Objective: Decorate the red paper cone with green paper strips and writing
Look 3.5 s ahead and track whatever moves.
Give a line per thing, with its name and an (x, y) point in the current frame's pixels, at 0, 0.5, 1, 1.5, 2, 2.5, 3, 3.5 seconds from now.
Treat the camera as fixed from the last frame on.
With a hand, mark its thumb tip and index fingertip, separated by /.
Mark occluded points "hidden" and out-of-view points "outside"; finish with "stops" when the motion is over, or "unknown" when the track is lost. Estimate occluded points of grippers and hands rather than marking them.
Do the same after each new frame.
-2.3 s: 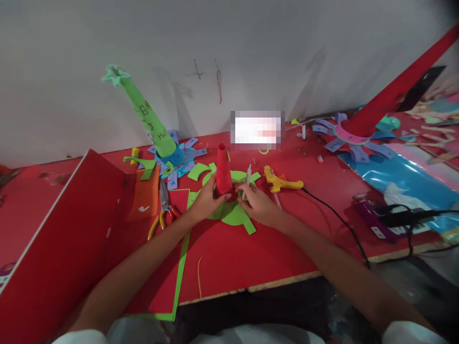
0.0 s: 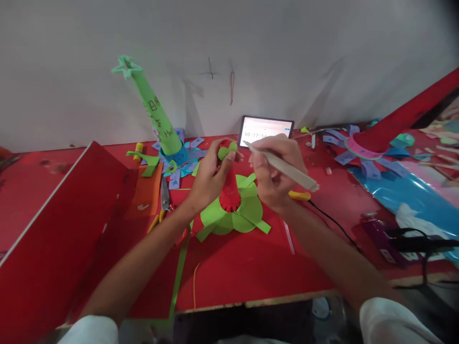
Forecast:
white marker pen: (281, 165) (259, 171) (257, 171) (256, 171) (258, 169) (259, 169) (265, 166) (263, 164)
left hand: (237, 152)/(235, 145) (238, 157)/(237, 155) (238, 157)/(238, 150) (236, 159)/(239, 149) (237, 156)/(238, 157) (236, 157)/(234, 159) (237, 155)/(232, 161) (238, 156)/(235, 156)
right hand: (256, 154)/(250, 148) (239, 162)/(238, 161) (237, 162)/(237, 161) (234, 163)/(233, 165) (236, 160)/(237, 161) (236, 159)/(237, 161) (245, 157)/(245, 158) (244, 154)/(242, 156)

